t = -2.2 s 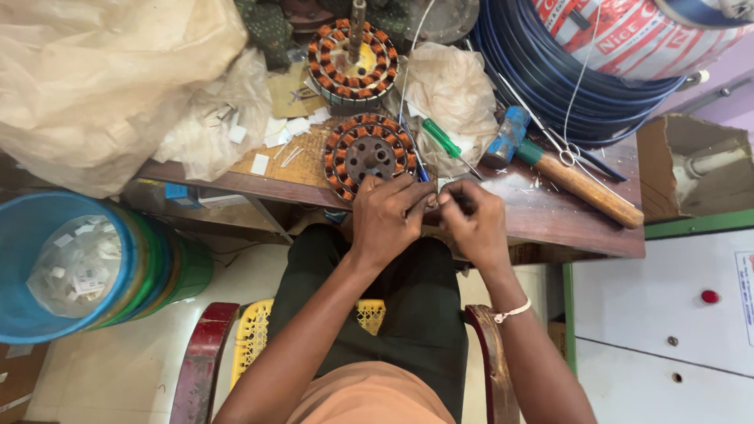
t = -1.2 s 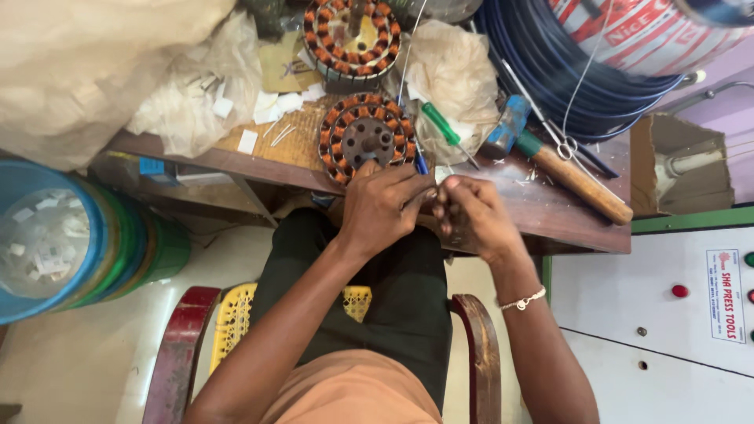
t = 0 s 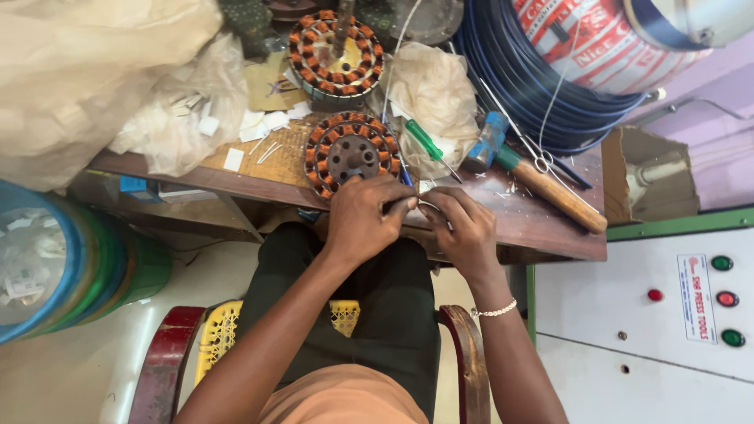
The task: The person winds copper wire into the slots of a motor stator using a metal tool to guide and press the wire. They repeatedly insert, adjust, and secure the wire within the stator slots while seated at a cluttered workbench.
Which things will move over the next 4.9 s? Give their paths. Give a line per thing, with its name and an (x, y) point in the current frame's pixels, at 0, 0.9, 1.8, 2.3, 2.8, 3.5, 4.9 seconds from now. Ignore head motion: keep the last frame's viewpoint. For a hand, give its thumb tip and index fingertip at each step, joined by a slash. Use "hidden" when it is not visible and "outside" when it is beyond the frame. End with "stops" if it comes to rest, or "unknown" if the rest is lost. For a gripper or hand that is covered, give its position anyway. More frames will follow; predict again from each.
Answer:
steel scissors: (527, 141) (527, 141) (416, 251) (419, 261) (419, 260) (419, 263) (517, 125)
left hand: (412, 204)/(412, 196) (407, 187)/(405, 177) (419, 202)/(416, 193) (418, 205)/(414, 195) (417, 205)/(414, 195) (416, 209)/(412, 200) (375, 171)/(378, 163)
right hand: (422, 206)/(428, 193) (546, 162)/(544, 140) (390, 312)/(390, 274) (400, 317)/(394, 292) (397, 322)/(393, 291) (398, 319)/(399, 291) (534, 141)/(538, 131)

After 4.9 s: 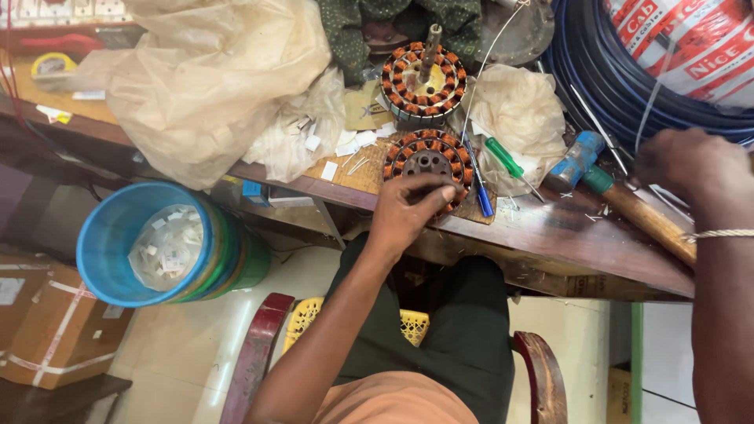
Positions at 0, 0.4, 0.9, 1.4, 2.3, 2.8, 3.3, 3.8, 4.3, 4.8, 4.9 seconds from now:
left hand: (451, 192)/(454, 184) (426, 192)/(422, 185) (422, 204)/(423, 199) (348, 162)/(345, 154) (407, 194)/(411, 180) (416, 207)/(416, 193) stops
right hand: (637, 171)/(644, 160) (493, 217)/(490, 196) (435, 207)/(438, 197) (448, 203)/(453, 198) (442, 208)/(443, 203) (444, 208)/(447, 205) (442, 213)/(446, 206) stops

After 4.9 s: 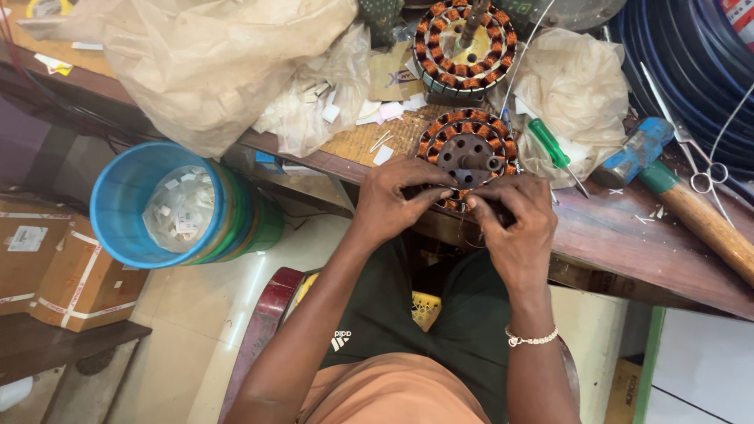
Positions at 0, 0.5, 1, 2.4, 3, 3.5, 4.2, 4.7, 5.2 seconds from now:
thin white insulation sleeve: hidden hidden hidden (447, 193) (459, 200) (462, 206) (459, 206) (456, 207) (463, 207)
left hand: (446, 194)/(448, 179) (447, 198)/(449, 182) (446, 198)/(451, 185) (436, 197)/(434, 181) (444, 204)/(444, 188) (449, 203)/(449, 189) (447, 205)/(449, 194) stops

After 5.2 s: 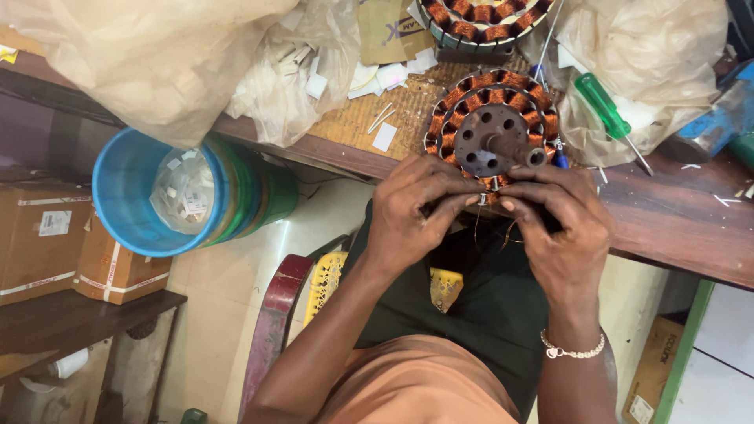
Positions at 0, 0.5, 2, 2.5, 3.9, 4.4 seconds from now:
copper-wound stator with dark hub: (491, 135) (487, 131) (510, 132) (508, 146) (493, 127) (488, 124)
left hand: (467, 198)/(471, 184) (469, 197)/(474, 181) (461, 194)/(449, 156) (467, 191)/(466, 170) (524, 197)/(527, 183) (518, 192)/(521, 179)
right hand: (500, 199)/(509, 183) (486, 198)/(501, 185) (519, 202)/(547, 191) (537, 231)/(551, 221) (527, 179)/(542, 185) (520, 191)/(549, 153)

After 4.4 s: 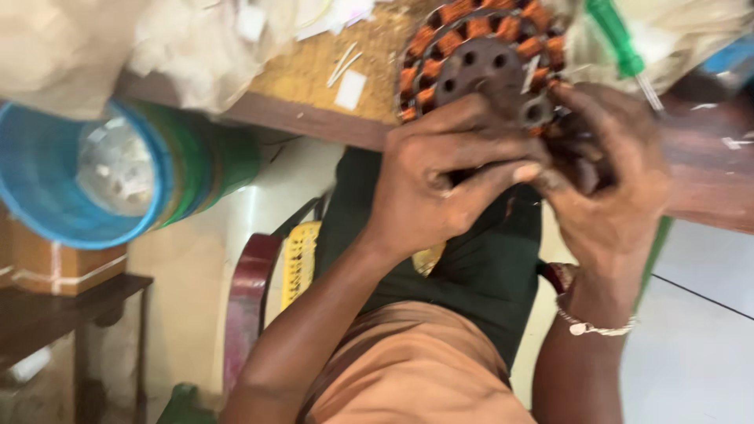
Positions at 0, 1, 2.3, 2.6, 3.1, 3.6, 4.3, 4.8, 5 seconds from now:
copper-wound stator with dark hub: (483, 73) (483, 90) (480, 73) (482, 77) (490, 75) (493, 84) (486, 74) (480, 66) (486, 64)
left hand: (525, 165)/(530, 149) (440, 145)/(446, 134) (517, 139)/(530, 94) (481, 152)/(492, 132) (477, 152)/(481, 133) (535, 233)/(539, 202) (565, 155)/(586, 103) (505, 180)/(532, 98) (527, 159)/(536, 96)
right hand: (523, 159)/(562, 108) (581, 59)/(539, 38) (570, 144)/(603, 89) (535, 123)/(552, 111) (548, 130)/(570, 95) (546, 132)/(566, 119) (590, 102)/(590, 126) (558, 123)/(553, 145) (566, 117)/(556, 142)

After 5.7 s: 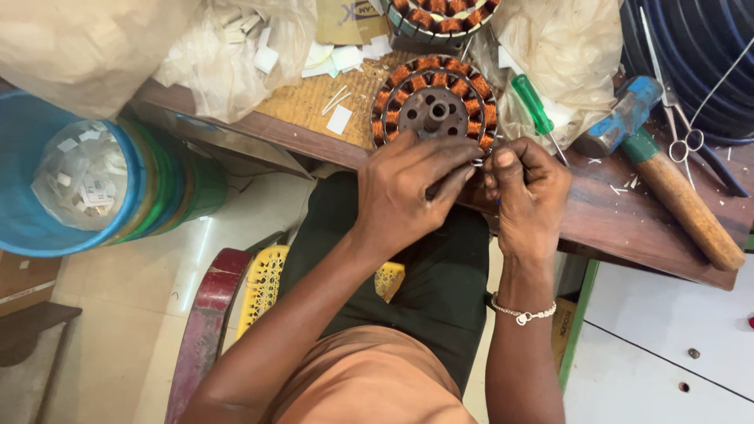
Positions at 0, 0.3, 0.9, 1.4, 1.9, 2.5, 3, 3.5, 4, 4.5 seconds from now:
copper-wound stator with dark hub: (434, 115) (432, 117) (437, 118) (437, 121) (435, 118) (440, 119) (437, 120) (443, 120) (434, 122) (446, 131)
left hand: (466, 168)/(470, 147) (467, 166)/(471, 149) (468, 173)/(470, 153) (467, 173)/(470, 154) (468, 170)/(469, 155) (472, 172)/(471, 153) (470, 178)/(478, 156) (473, 179)/(478, 162) (463, 180)/(476, 163) (470, 189)/(478, 172)
right hand: (499, 148)/(493, 169) (501, 143)/(495, 159) (539, 195)/(544, 192) (499, 167)/(494, 158) (510, 195)/(514, 196) (493, 169)/(497, 161) (502, 166)/(492, 176) (504, 179)/(507, 168) (504, 153)/(486, 158) (518, 188)/(521, 181)

